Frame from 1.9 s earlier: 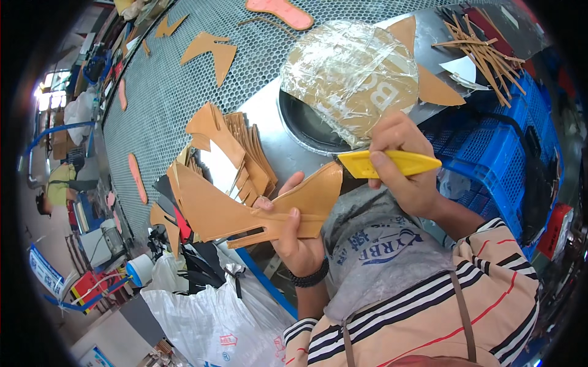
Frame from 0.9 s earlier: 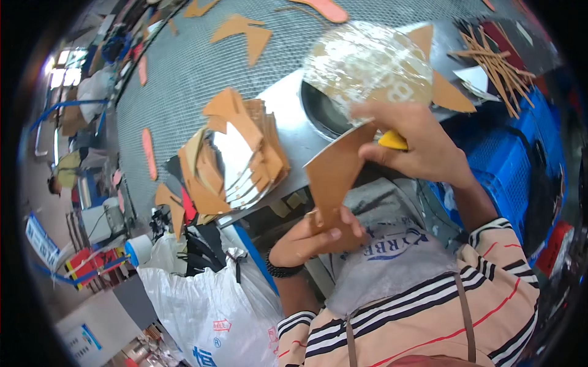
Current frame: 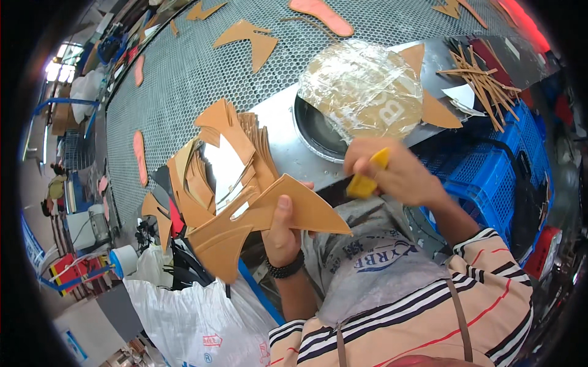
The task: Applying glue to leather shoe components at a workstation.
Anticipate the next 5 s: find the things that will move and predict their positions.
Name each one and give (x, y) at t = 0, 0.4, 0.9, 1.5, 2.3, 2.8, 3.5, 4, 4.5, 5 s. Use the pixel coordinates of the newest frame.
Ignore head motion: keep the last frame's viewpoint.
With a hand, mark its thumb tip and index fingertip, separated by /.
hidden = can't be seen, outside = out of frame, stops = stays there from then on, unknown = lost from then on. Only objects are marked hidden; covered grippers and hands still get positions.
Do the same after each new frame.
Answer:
yellow glue brush: (369, 172) (351, 144) (356, 135) (354, 175) (380, 208) (384, 198) (399, 159) (390, 129) (473, 121) (463, 85)
tan V-shaped leather shoe upper: (259, 213) (264, 206) (264, 202) (263, 207) (261, 210) (266, 207) (140, 104) (129, 148) (144, 139) (144, 139)
left hand: (282, 195)/(301, 181) (300, 184)/(315, 195) (304, 188)/(318, 198) (305, 190)/(319, 199) (293, 185)/(318, 198) (303, 187)/(322, 199) (170, 84)/(170, 84) (130, 134)/(138, 131) (71, 93)/(81, 78) (115, 164)/(139, 155)
right hand: (349, 172)/(350, 176) (339, 149)/(341, 141) (342, 142)/(343, 137) (339, 183)/(341, 177) (362, 215)/(362, 216) (367, 197)/(367, 201) (388, 150)/(383, 155) (382, 129)/(380, 136) (464, 111)/(460, 107) (469, 95)/(468, 83)

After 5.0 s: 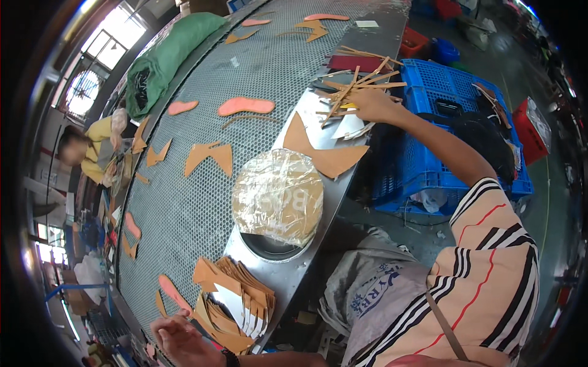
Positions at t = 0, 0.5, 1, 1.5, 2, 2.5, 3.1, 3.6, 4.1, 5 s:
yellow glue brush: (349, 106) (377, 163) (327, 258) (285, 247) (278, 242) (278, 247) (278, 243) (285, 241) (290, 230) (279, 221)
thin tan leather strap: hidden (344, 171) (266, 312) (317, 304) (321, 300) (320, 300) (255, 297) (236, 317) (155, 278) hidden
left hand: (159, 333)/(169, 324) (264, 302)/(275, 279) (255, 299)/(265, 298) (289, 279)/(301, 287) (291, 275)/(303, 283) (320, 309)/(332, 316) (253, 286)/(258, 280) (228, 305)/(236, 296) (167, 280)/(173, 277) (168, 308)/(166, 299)
right hand: (359, 110)/(352, 100) (362, 183)/(363, 182) (310, 268)/(312, 263) (285, 252)/(279, 247) (278, 251)/(273, 246) (279, 250)/(271, 247) (273, 248)/(271, 242) (280, 245)/(275, 240) (286, 233)/(282, 232) (272, 230)/(265, 210)

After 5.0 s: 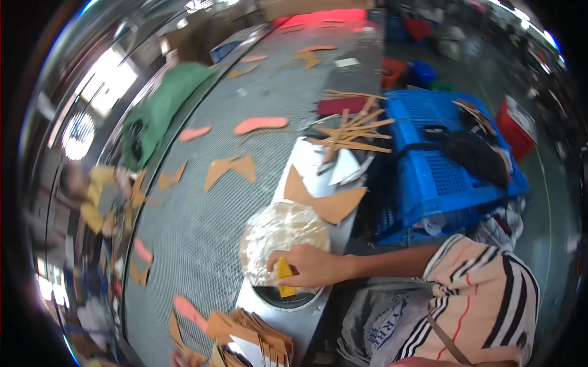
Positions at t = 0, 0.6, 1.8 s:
yellow glue brush: (286, 276) (294, 255) (298, 263)
left hand: (185, 362)/(182, 354) (320, 333)/(321, 330) (319, 326)/(319, 322)
right hand: (280, 285)/(271, 268) (288, 245)/(287, 241) (292, 252)/(293, 243)

